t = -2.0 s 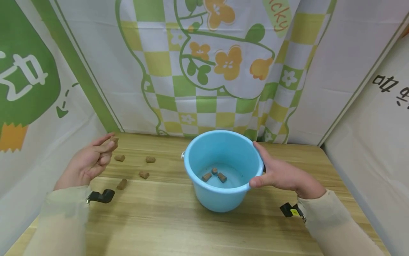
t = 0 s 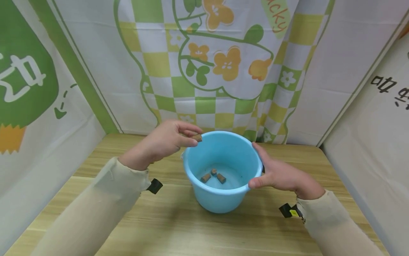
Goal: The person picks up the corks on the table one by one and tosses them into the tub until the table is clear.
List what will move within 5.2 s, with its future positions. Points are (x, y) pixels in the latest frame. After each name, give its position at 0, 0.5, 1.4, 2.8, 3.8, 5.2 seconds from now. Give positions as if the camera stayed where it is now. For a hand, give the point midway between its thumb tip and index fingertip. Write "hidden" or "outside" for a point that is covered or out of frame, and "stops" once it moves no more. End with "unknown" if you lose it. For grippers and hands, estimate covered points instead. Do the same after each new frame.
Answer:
brown cork: (197, 138) (202, 136) (231, 178) stops
left hand: (195, 139) (199, 137) (195, 131) (129, 148) (118, 181) (125, 179)

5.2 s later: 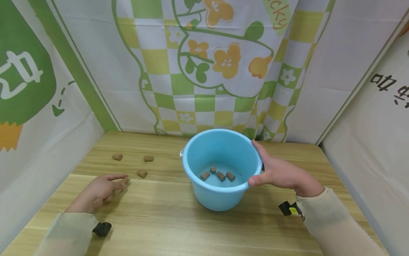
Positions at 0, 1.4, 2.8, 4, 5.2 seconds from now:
brown cork: (125, 181) (144, 135) (196, 137) (213, 142) hidden
left hand: (123, 177) (141, 134) (193, 138) (208, 140) (174, 127)

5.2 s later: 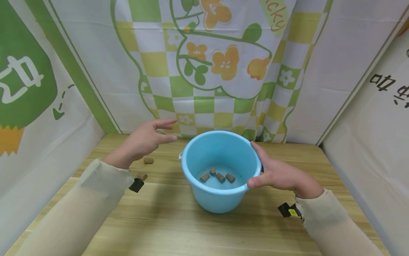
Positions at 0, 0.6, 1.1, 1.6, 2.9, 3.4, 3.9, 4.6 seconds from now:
left hand: (173, 129) (141, 126) (120, 133) (108, 146) (115, 154) (118, 155) (119, 155) (114, 154)

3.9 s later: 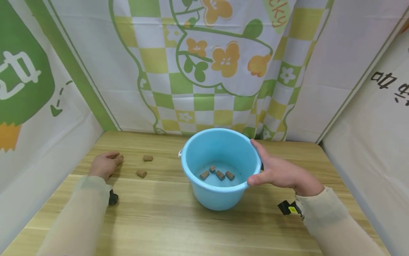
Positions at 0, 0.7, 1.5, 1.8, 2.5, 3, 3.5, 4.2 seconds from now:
brown cork: (120, 156) (117, 155) (118, 153) (121, 147) (128, 137) (139, 128) (152, 118) (177, 118)
left hand: (118, 153) (113, 152) (117, 151) (121, 144) (127, 134) (137, 125) (148, 117) (172, 119)

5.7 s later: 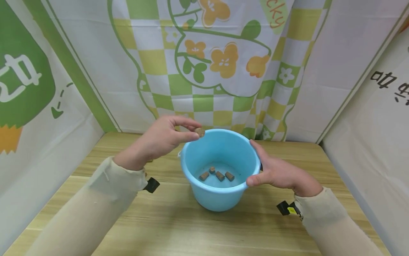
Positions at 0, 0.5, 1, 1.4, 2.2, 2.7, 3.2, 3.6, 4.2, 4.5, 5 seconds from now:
brown cork: (200, 132) (205, 134) (210, 137) (217, 169) stops
left hand: (196, 133) (200, 135) (205, 137) (207, 132) (185, 130) (151, 125) (135, 138) (127, 151) (129, 166) (136, 168) (141, 170)

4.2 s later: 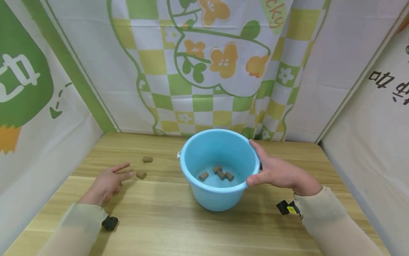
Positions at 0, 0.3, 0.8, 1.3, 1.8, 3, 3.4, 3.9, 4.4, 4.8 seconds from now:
brown cork: (141, 174) (141, 174) (141, 174) (143, 174) (144, 173) (147, 150) (158, 141) (173, 135) (184, 134) (191, 137)
left hand: (128, 166) (135, 168) (140, 171) (141, 173) (140, 169) (145, 146) (156, 139) (169, 135) (180, 134) (188, 137)

